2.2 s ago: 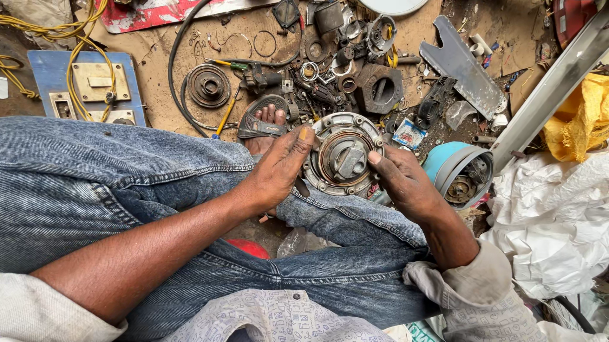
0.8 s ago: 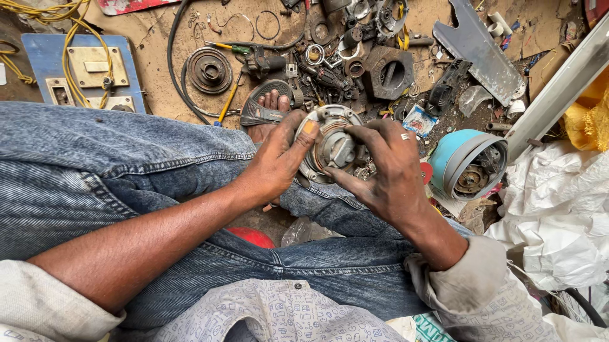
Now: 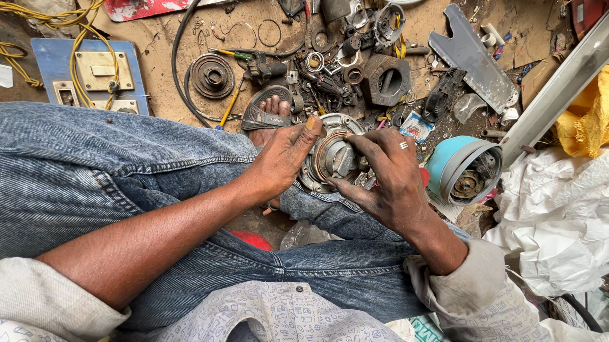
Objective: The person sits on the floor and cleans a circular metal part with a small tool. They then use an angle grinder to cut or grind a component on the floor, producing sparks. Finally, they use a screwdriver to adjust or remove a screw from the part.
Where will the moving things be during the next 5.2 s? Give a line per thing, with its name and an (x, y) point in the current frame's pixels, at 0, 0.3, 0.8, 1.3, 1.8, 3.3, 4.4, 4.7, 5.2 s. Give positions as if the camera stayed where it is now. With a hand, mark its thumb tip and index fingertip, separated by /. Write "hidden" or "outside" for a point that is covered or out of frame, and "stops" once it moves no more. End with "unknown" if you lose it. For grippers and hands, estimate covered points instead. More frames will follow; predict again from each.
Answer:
circular metal housing part: (336, 155) (336, 154) (333, 156) (333, 156) (332, 157) (320, 137) (220, 33) (288, 72) (357, 135)
left hand: (317, 130)/(324, 143) (317, 131)/(323, 143) (302, 136)/(302, 129) (303, 133)/(312, 137) (312, 131)/(319, 144) (294, 119)/(310, 134) (183, 21)/(206, 25) (251, 51)/(277, 68) (348, 110)/(351, 111)
right hand: (334, 186)/(349, 137) (335, 184)/(349, 135) (334, 187)/(349, 137) (332, 188)/(347, 138) (333, 189)/(347, 139) (396, 141)/(383, 118) (246, 80)/(255, 60) (335, 1)/(324, 7) (378, 153)/(375, 117)

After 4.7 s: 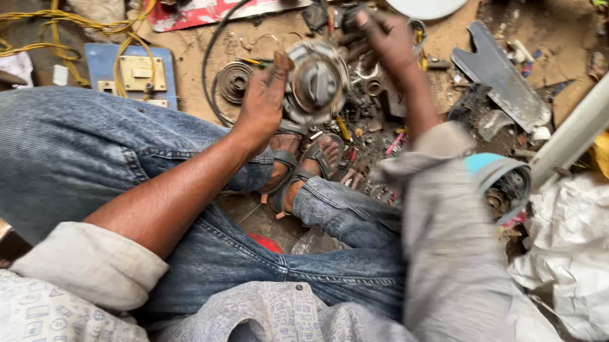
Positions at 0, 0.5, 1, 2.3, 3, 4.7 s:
circular metal housing part: (314, 83) (383, 148) (423, 115) (425, 109) stops
angle grinder with red disc: (413, 207) (413, 207) (413, 207) (413, 207) (413, 207) (457, 193)
left hand: (281, 61)/(304, 79) (370, 121)/(373, 123) (322, 115)/(326, 94) (284, 111)/(276, 98) (313, 125)/(309, 104) (410, 218)/(422, 184)
right hand: (362, 19)/(352, 26) (399, 165)/(398, 130) (424, 122)/(443, 108) (315, 112)/(318, 101) (409, 143)/(412, 141) (464, 188)/(454, 180)

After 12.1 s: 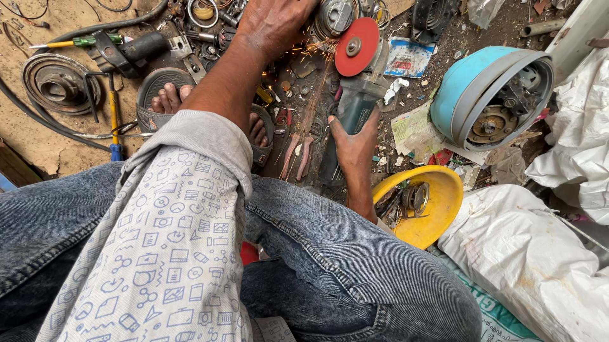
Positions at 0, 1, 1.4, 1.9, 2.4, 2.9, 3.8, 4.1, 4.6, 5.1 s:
angle grinder with red disc: (354, 109) (355, 107) (375, 107) (372, 98) (369, 98) (369, 94) (369, 92) (369, 92) (370, 90) (372, 84)
right hand: (331, 118)/(368, 98) (332, 120)/(362, 103) (348, 121)/(381, 95) (347, 117)/(375, 93) (344, 118)/(374, 93) (344, 114)/(375, 89) (344, 112)/(388, 86) (344, 112)/(381, 84) (345, 108)/(385, 81) (348, 107)/(381, 82)

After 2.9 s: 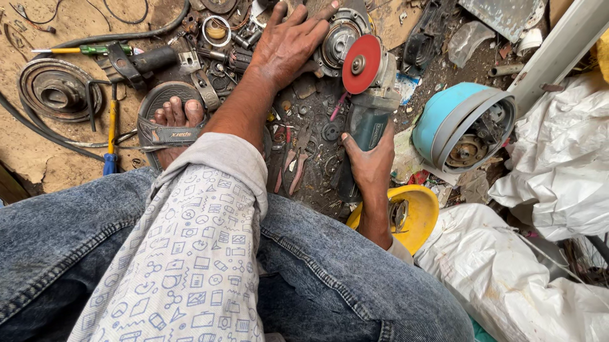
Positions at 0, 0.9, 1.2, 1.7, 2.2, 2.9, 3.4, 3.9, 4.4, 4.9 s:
circular metal housing part: (343, 44) (342, 41) (342, 43) (341, 44) (342, 42) (345, 43) (344, 44) (339, 44) (357, 59) (357, 59)
angle grinder with red disc: (368, 119) (368, 117) (368, 117) (369, 115) (371, 110) (375, 109) (377, 107) (383, 111) (414, 167) (416, 158)
left hand: (310, 68)/(322, 27) (311, 69)/(321, 24) (307, 64)/(324, 20) (306, 63)/(324, 19) (307, 66)/(322, 25) (308, 64)/(322, 25) (308, 64)/(328, 16) (306, 69)/(320, 23) (347, 198)/(374, 168) (351, 210)/(381, 203)
right hand: (344, 136)/(374, 114) (343, 134)/(385, 113) (344, 133)/(379, 110) (345, 130)/(383, 108) (348, 130)/(379, 108) (352, 128)/(384, 105) (353, 126)/(385, 102) (359, 131)/(383, 111) (408, 181)/(393, 163) (410, 165)/(394, 149)

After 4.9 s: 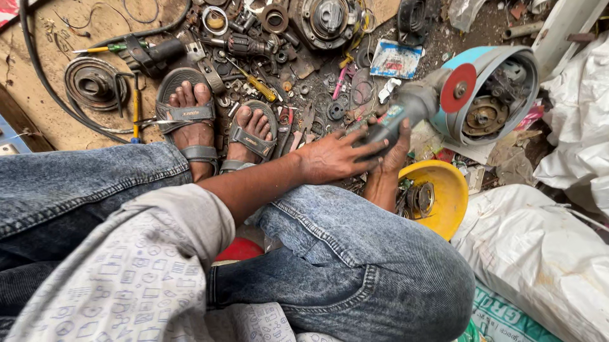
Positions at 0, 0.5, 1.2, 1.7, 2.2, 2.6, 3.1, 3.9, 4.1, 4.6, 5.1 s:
circular metal housing part: (328, 17) (328, 17) (328, 17) (328, 17) (328, 17) (328, 17) (328, 17) (336, 12) (335, 19) (330, 46) (231, 120)
angle grinder with red disc: (407, 110) (408, 115) (408, 131) (394, 128) (395, 124) (388, 122) (394, 119) (376, 134) stops
left hand: (350, 173)/(379, 161) (347, 170)/(374, 164) (347, 161)/(323, 138) (335, 163)/(321, 137) (260, 137)/(253, 132) (260, 186)/(251, 183) (214, 191)/(207, 186) (210, 181)/(202, 172) (211, 177)/(204, 169) (214, 161)/(208, 160) (197, 83)/(256, 81)
right hand: (405, 121)/(390, 111) (397, 125)/(385, 115) (396, 126)/(397, 122) (388, 125)/(392, 116) (383, 121)/(395, 118) (375, 117)/(386, 119) (375, 122)/(401, 119) (337, 54)/outside (335, 59)/outside (326, 81)/outside (249, 163)/(260, 54)

